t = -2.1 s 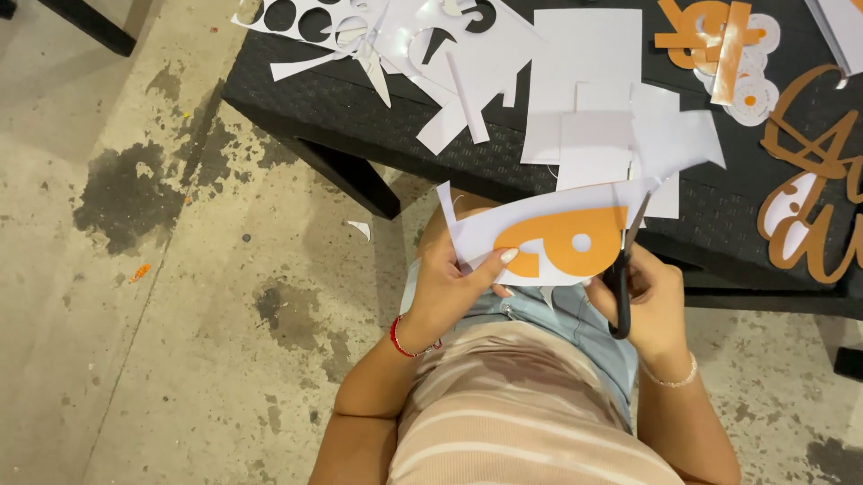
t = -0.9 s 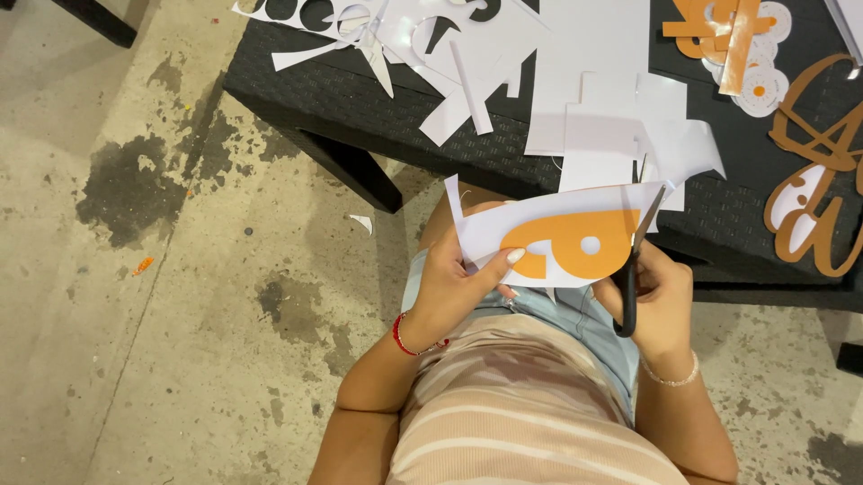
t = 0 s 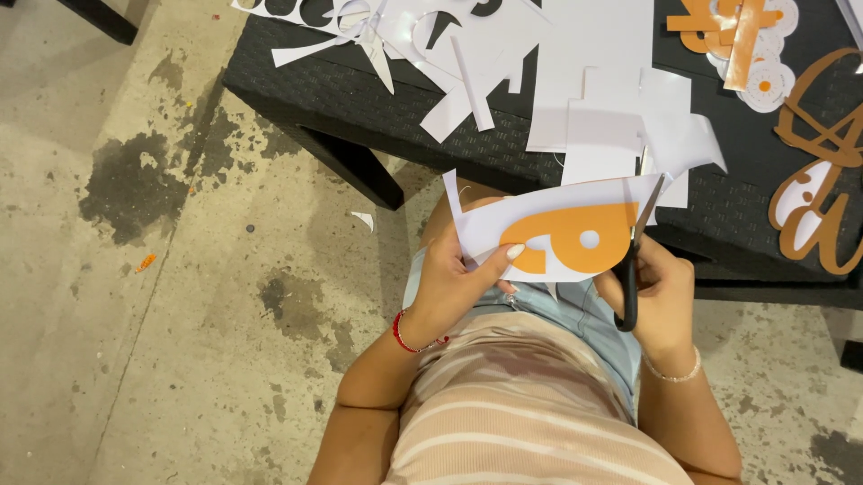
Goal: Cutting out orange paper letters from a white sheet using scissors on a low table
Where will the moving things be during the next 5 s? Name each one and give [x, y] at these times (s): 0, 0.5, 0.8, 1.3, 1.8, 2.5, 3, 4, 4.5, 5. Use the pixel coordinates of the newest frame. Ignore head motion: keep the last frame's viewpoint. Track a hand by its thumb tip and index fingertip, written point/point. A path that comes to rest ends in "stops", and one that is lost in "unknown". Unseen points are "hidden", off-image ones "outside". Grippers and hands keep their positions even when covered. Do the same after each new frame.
black-handled scissors: [632, 248] [628, 234] [625, 206] [592, 215] [609, 233] [605, 240] [603, 238] [602, 240] [602, 239] [600, 251]
orange letter 'a' on white paper: [570, 237] [566, 231] [569, 201] [537, 154] [540, 170] [541, 185] [540, 185] [547, 196] [544, 197] [539, 209]
left hand: [516, 254]/[504, 206] [514, 245]/[501, 202] [500, 214]/[478, 171] [532, 167]/[521, 153] [532, 189]/[518, 190] [532, 206]/[498, 214] [527, 205]/[504, 208] [539, 215]/[514, 219] [537, 213]/[510, 226] [545, 197]/[549, 195]
right hand: [593, 264]/[611, 276] [584, 254]/[603, 271] [580, 224]/[593, 242] [575, 246]/[556, 237] [587, 266]/[578, 255] [581, 273]/[580, 261] [577, 272]/[584, 263] [576, 279]/[590, 276] [572, 275]/[591, 276] [570, 293]/[573, 280]

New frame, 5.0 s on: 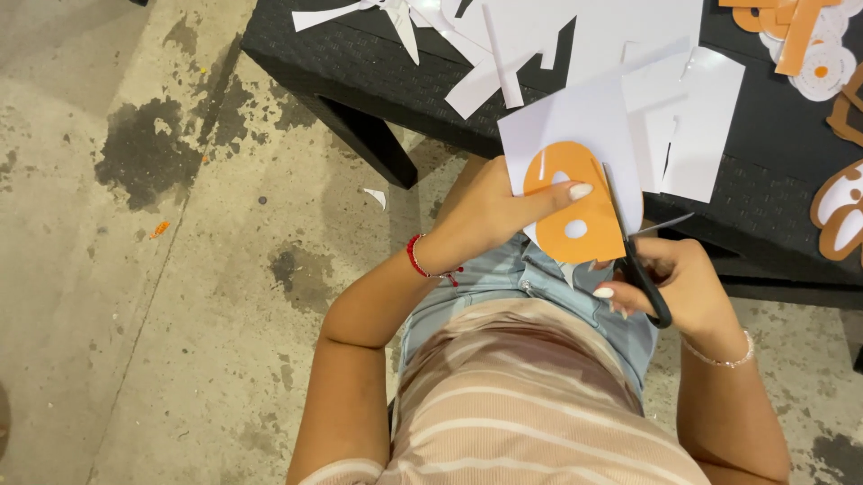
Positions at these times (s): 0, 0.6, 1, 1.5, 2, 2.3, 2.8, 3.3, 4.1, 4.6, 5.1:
black-handled scissors: [628, 247] [624, 247] [631, 244] [637, 245] [642, 253] [644, 249] [640, 248] [642, 248] [641, 255] [641, 258] [645, 264]
orange letter 'a' on white paper: [573, 201] [573, 209] [582, 220] [588, 228] [596, 241] [599, 250] [595, 251] [588, 248] [588, 260] [579, 256] [571, 253]
left hand: [582, 188]/[584, 186] [582, 198]/[576, 203] [591, 211]/[587, 205] [599, 216]/[594, 207] [607, 225]/[606, 226] [611, 234]/[614, 234] [607, 236]/[607, 239] [605, 236]/[555, 253] [604, 244]/[548, 262] [595, 240]/[551, 260] [594, 239]/[541, 252]
right hand: [594, 289]/[597, 274] [590, 275]/[608, 284] [595, 275]/[600, 267] [621, 285]/[650, 296] [608, 293]/[663, 288] [609, 286]/[640, 282] [611, 278]/[679, 285] [621, 278]/[655, 295] [613, 277]/[645, 292] [610, 281]/[622, 282] [611, 290]/[631, 297]

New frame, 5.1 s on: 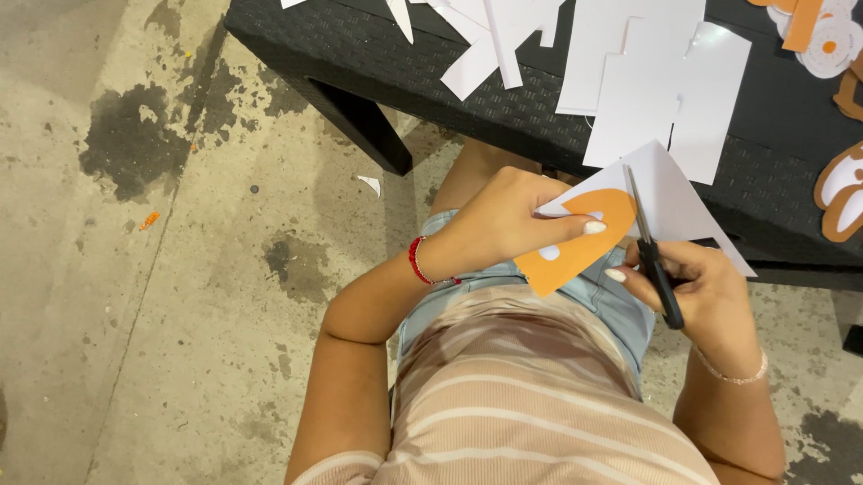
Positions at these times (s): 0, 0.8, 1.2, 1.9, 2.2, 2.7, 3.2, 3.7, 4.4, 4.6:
black-handled scissors: [649, 248] [646, 265] [655, 276] [652, 265] [650, 266] [654, 272] [659, 277] [692, 255] [664, 254] [662, 257]
orange letter 'a' on white paper: [574, 238] [589, 236] [593, 254] [592, 259] [590, 257] [586, 257] [587, 254] [630, 195] [601, 214] [600, 214]
left hand: [599, 223]/[543, 237] [598, 217]/[538, 226] [604, 237]/[540, 243] [609, 244]/[555, 257] [605, 240]/[537, 242] [608, 240]/[537, 232] [607, 242]/[544, 225] [530, 219]/[612, 191] [641, 229]/[582, 243] [641, 230]/[586, 253]
right hand: [614, 276]/[634, 282] [620, 301]/[602, 286] [638, 308]/[610, 307] [614, 301]/[637, 303] [617, 305]/[638, 302] [623, 315]/[637, 303] [630, 322]/[642, 306] [643, 290]/[639, 275] [623, 292]/[632, 293] [619, 294]/[632, 286]

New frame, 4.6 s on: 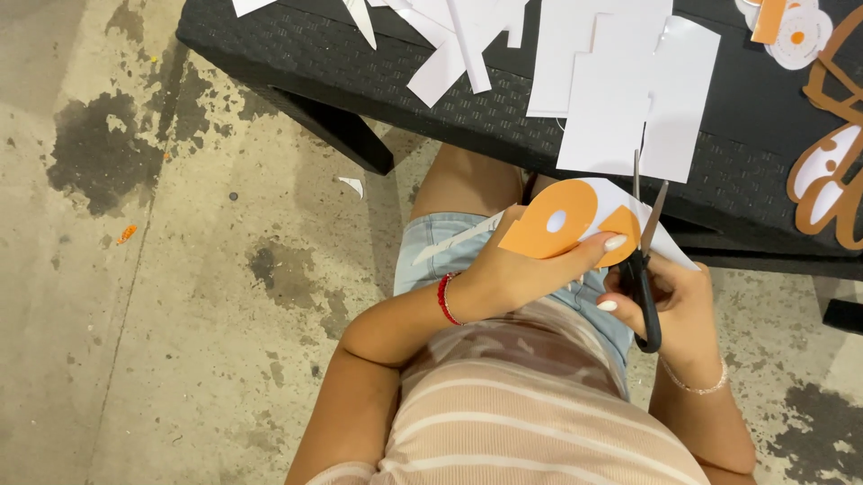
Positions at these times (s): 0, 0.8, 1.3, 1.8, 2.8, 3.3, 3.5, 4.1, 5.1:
black-handled scissors: [639, 259] [638, 258] [640, 267] [642, 267] [614, 272] [651, 364] [746, 414] [702, 367] [706, 349]
orange letter 'a' on white paper: [572, 224] [574, 222] [576, 221] [580, 212] [579, 143] [682, 184] [682, 180] [683, 227] [681, 263]
left hand: [614, 239]/[560, 265] [614, 239]/[569, 268] [605, 242]/[578, 269] [602, 239]/[575, 253] [567, 176]/[549, 132] [570, 188]/[612, 196] [566, 193]/[613, 194] [611, 252]/[629, 202] [613, 298]/[650, 213]
right hand: [598, 299]/[611, 288] [598, 297]/[626, 295] [606, 307]/[620, 295] [610, 306]/[625, 296] [626, 306]/[557, 284] [689, 405]/[577, 393] [795, 444]/[641, 429] [720, 424]/[641, 384] [699, 406]/[663, 378]

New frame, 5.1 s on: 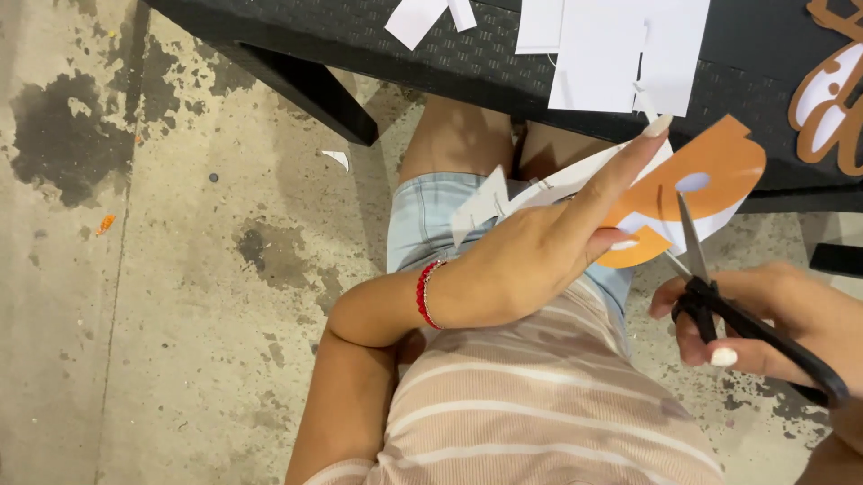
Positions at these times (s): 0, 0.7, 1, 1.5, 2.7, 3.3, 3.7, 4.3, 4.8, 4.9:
black-handled scissors: [701, 287] [694, 273] [697, 274] [696, 272] [633, 249] [652, 269] [668, 224] [556, 206] [778, 58] [714, 2]
orange letter 'a' on white paper: [678, 193] [664, 190] [665, 191] [666, 188] [666, 174] outside outside outside outside outside
small jagged white paper scrap: [542, 197] [542, 197] [542, 197] [542, 197] [542, 197] [542, 197] [542, 197] [543, 188] [704, 60] [644, 10]
left hand: [608, 239]/[646, 139] [608, 243]/[618, 124] [610, 241]/[620, 112] [614, 239]/[596, 104] [591, 200]/[579, 206] outside outside outside outside outside
right hand: [696, 342]/[658, 321] [683, 333]/[674, 304] [685, 336]/[683, 307] [686, 336]/[686, 306] [618, 310]/[592, 274] [641, 307]/[596, 265] [653, 250]/[607, 235] [563, 199]/[542, 193] [713, 92]/[758, 56] [659, 43]/[698, 10]

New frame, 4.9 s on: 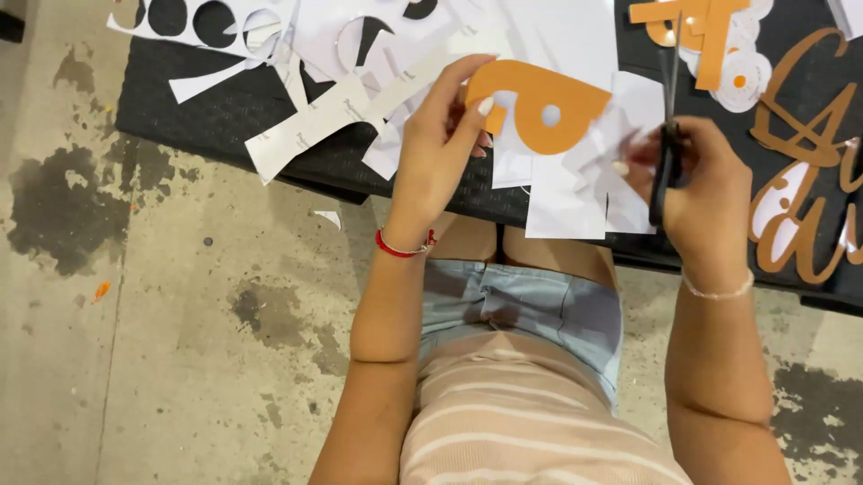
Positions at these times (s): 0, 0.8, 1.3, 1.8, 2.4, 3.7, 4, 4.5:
black-handled scissors: [669, 135] [628, 243] [582, 244] [598, 252] [597, 258] [612, 300] stops
orange letter 'a' on white paper: [534, 106] [582, 176] [598, 162] [625, 212] [629, 221] [605, 277] stops
left hand: [484, 102]/[493, 66] [535, 162]/[527, 133] [550, 193]/[539, 162] [570, 229]/[562, 187] [574, 241]/[567, 205] [563, 274]/[533, 282] [565, 282]/[537, 284] [568, 285]/[542, 282]
right hand: [622, 166]/[655, 140] [635, 265]/[614, 307] [549, 280]/[550, 260] [559, 285]/[570, 259] [556, 284]/[563, 270] [599, 347]/[603, 329] stops

